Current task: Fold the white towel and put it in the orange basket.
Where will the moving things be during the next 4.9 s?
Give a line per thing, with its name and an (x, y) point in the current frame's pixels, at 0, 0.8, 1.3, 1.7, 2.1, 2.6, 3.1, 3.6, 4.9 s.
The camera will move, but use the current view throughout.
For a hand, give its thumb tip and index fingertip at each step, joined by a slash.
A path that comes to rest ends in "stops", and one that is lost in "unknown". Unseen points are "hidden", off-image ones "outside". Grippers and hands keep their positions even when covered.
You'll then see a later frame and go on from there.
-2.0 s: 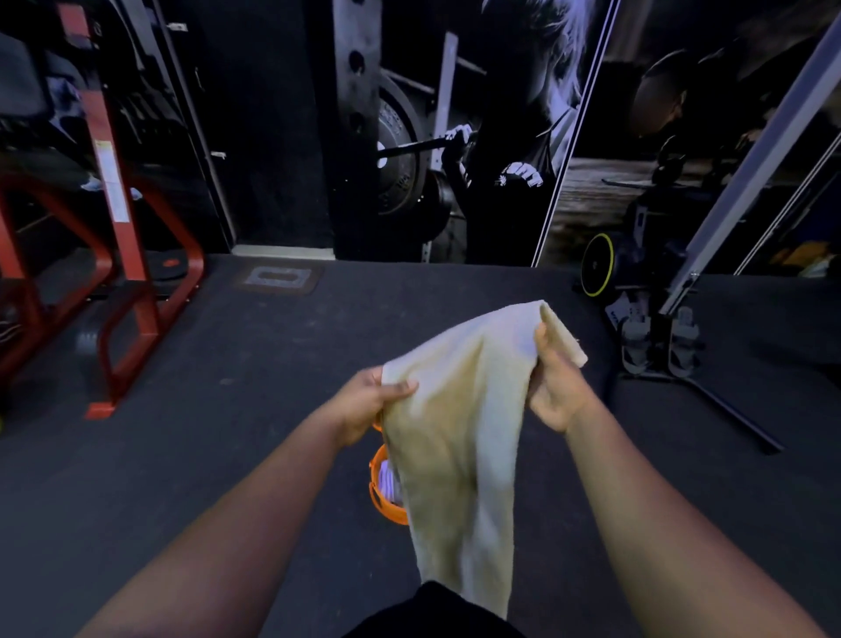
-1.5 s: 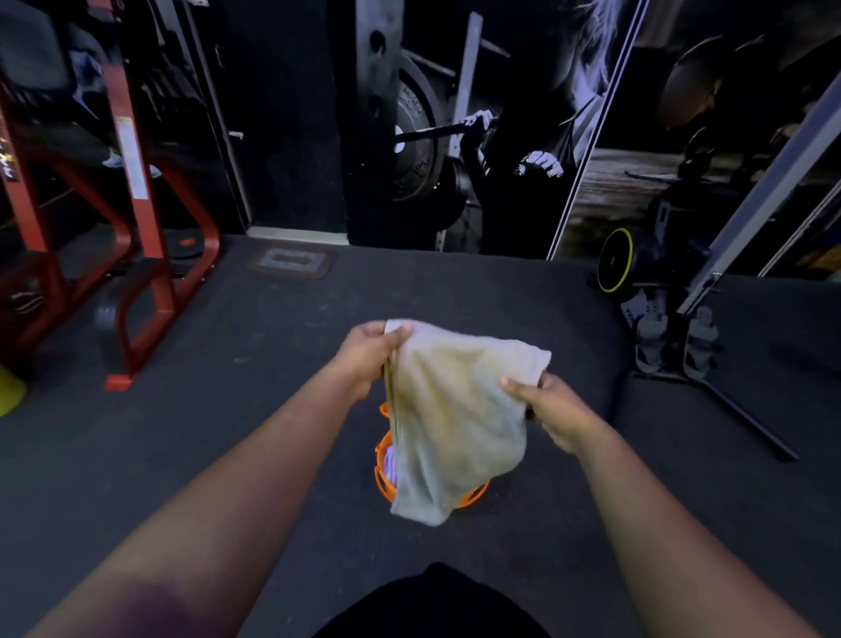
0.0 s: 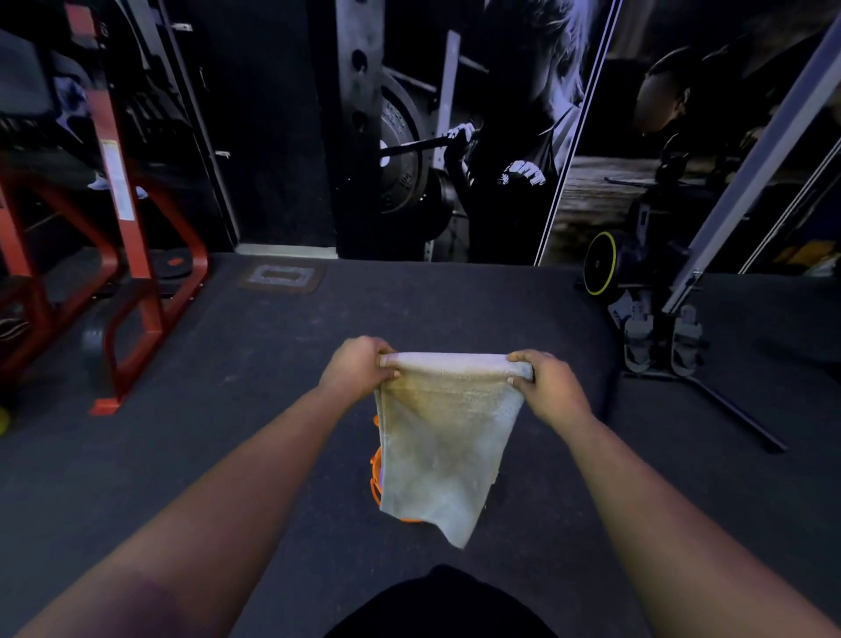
white towel: (444, 437) (442, 429) (465, 359) (480, 396) (467, 431) (444, 401) (432, 438) (425, 420) (426, 465)
left hand: (393, 376)/(390, 362) (377, 358)/(399, 334) (392, 271)/(382, 251) (407, 338)/(415, 339) (432, 369)/(402, 372) (409, 393)/(404, 383) (403, 452)/(403, 445) (399, 431)/(408, 419) (423, 472)/(411, 459)
right hand: (512, 382)/(510, 360) (516, 372)/(511, 356) (507, 344)/(516, 330) (519, 360)/(509, 358) (509, 412)/(512, 394) (481, 409)/(472, 391) (460, 447)/(460, 436) (456, 426)/(443, 417) (431, 471)/(435, 456)

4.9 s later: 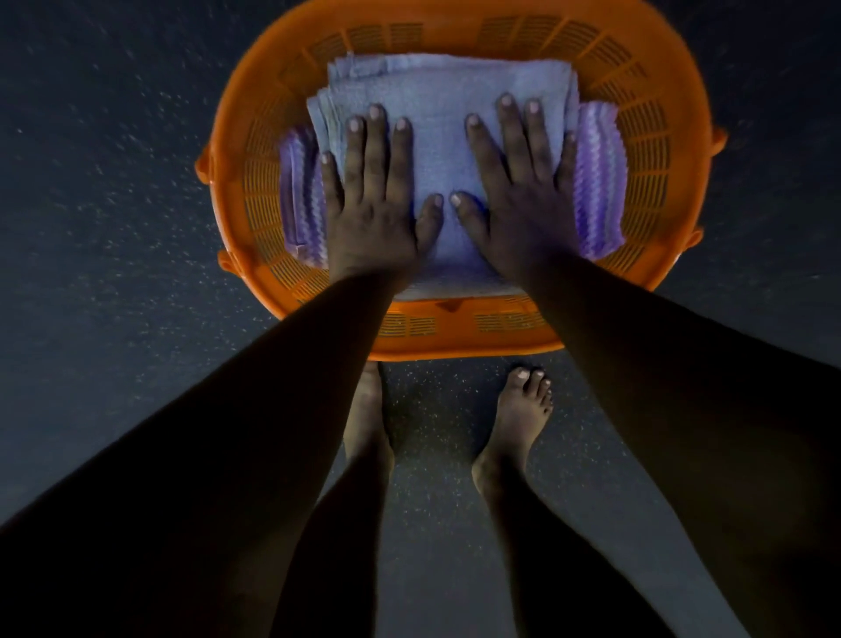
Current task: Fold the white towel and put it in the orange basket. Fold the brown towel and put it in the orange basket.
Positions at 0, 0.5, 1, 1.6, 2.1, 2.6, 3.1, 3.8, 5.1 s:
white towel: (444, 164) (442, 156) (444, 164) (428, 197) stops

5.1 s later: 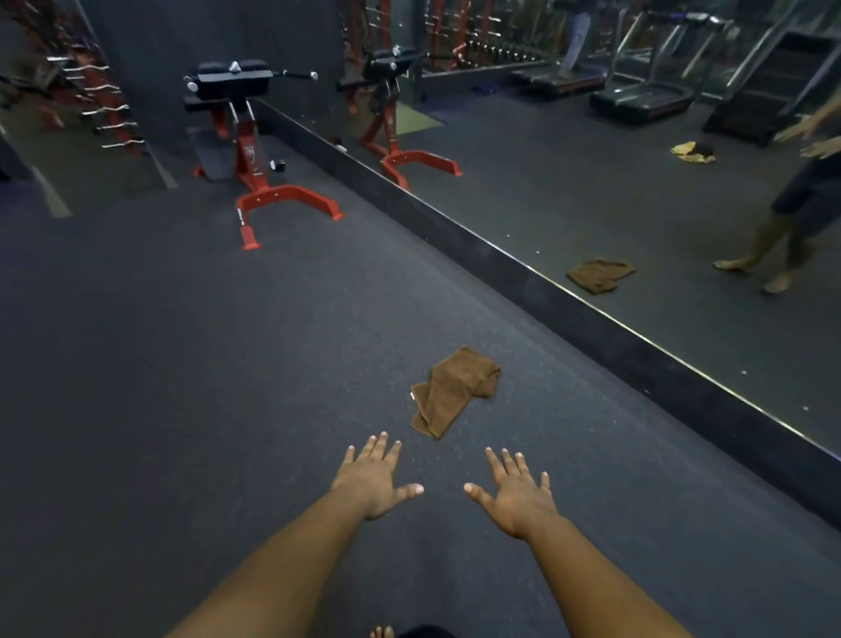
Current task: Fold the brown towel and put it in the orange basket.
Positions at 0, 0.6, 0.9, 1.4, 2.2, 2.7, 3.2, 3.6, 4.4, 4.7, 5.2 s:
brown towel: (453, 388) (453, 388) (453, 388) (448, 395) (470, 351) (470, 392) (481, 576) outside hidden hidden hidden
left hand: (428, 478)/(396, 432) (432, 388)/(409, 379) (426, 414)/(411, 404) (416, 433)/(406, 422) (440, 371)/(434, 357) (455, 367)/(476, 350) (508, 513)/(569, 496) outside unknown
right hand: (468, 479)/(492, 444) (456, 390)/(468, 386) (446, 417)/(458, 414) (433, 436)/(445, 433) (468, 373)/(469, 375) (508, 382)/(506, 390) (596, 613)/(590, 626) outside unknown

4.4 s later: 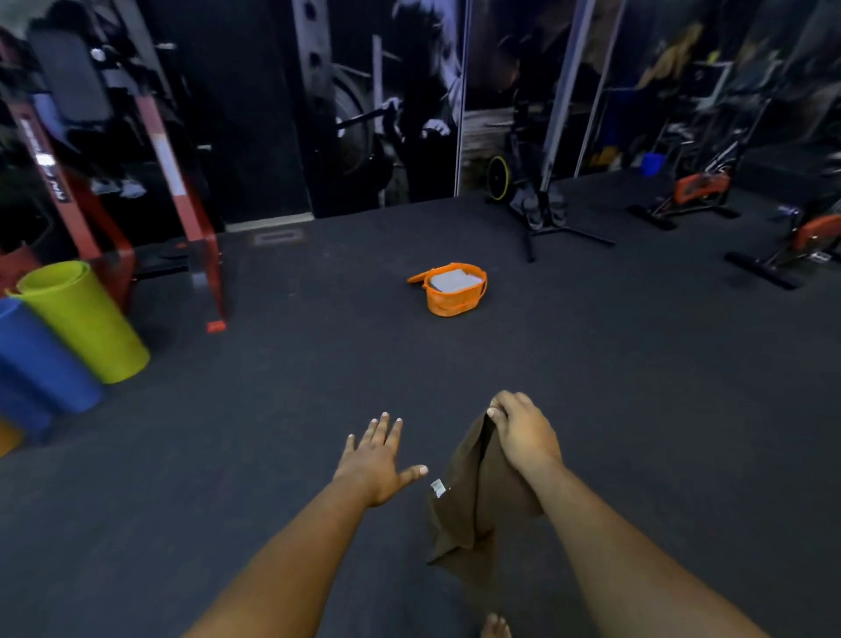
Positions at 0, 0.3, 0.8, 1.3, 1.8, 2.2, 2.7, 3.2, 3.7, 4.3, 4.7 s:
brown towel: (478, 500) (511, 381) (528, 273) (521, 208) (521, 181) (496, 178) (487, 163) (486, 152) (498, 148) (501, 155) (492, 158)
left hand: (425, 464)/(396, 414) (467, 372)/(437, 340) (479, 289)/(460, 267) (498, 234)/(484, 220) (500, 209)/(494, 212) (465, 202)/(461, 203) (452, 176)/(448, 176) (463, 160)/(461, 160) (476, 158)/(480, 160) (483, 164)/(483, 159) (459, 163)/(460, 162)
right hand: (494, 405)/(495, 417) (511, 330)/(512, 336) (519, 258)/(522, 262) (517, 209)/(519, 213) (510, 175)/(512, 178) (511, 180)/(517, 179) (508, 171)/(511, 170) (490, 164)/(485, 157) (483, 155)/(489, 155) (486, 155)/(492, 155) (500, 162)/(501, 163)

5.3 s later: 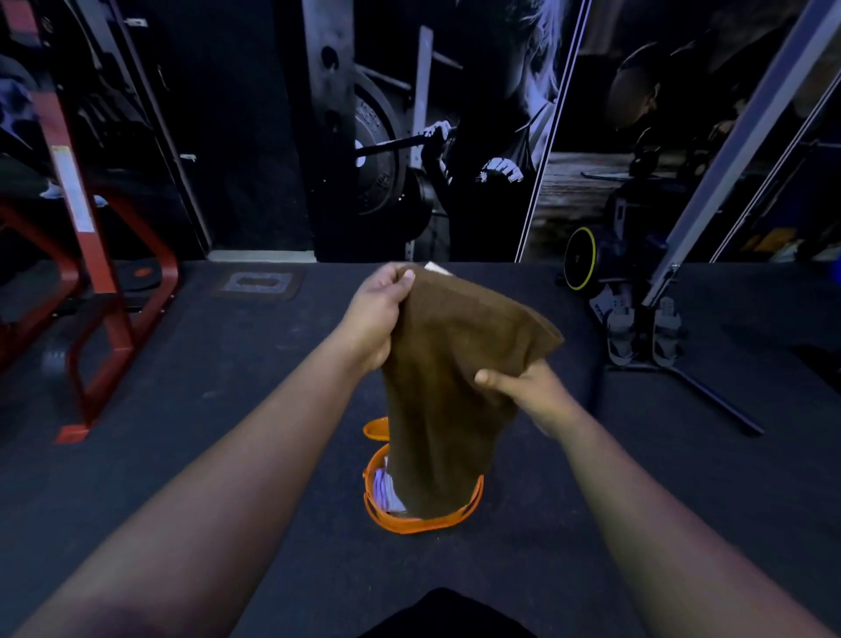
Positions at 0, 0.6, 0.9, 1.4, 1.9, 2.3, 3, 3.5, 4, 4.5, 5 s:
brown towel: (453, 381) (457, 429) (423, 417) (400, 442) (390, 424) (374, 428) (368, 374) (403, 439) (436, 448) (428, 434) (422, 473)
left hand: (408, 267)/(424, 268) (403, 335)/(414, 333) (395, 348)/(406, 356) (368, 376)/(376, 373) (345, 376)/(340, 368) (329, 387)/(325, 339) (321, 316)/(323, 312) (375, 403)/(341, 391) (420, 468)/(415, 446) (398, 436)/(406, 421) (403, 515)/(405, 490)
right hand: (474, 374)/(485, 343) (528, 319)/(501, 334) (475, 374)/(468, 367) (473, 374)/(463, 374) (440, 364)/(445, 367) (429, 402)/(433, 365) (411, 374)/(412, 362) (444, 413)/(452, 395) (463, 452)/(461, 442) (453, 433)/(448, 427) (452, 505)/(446, 495)

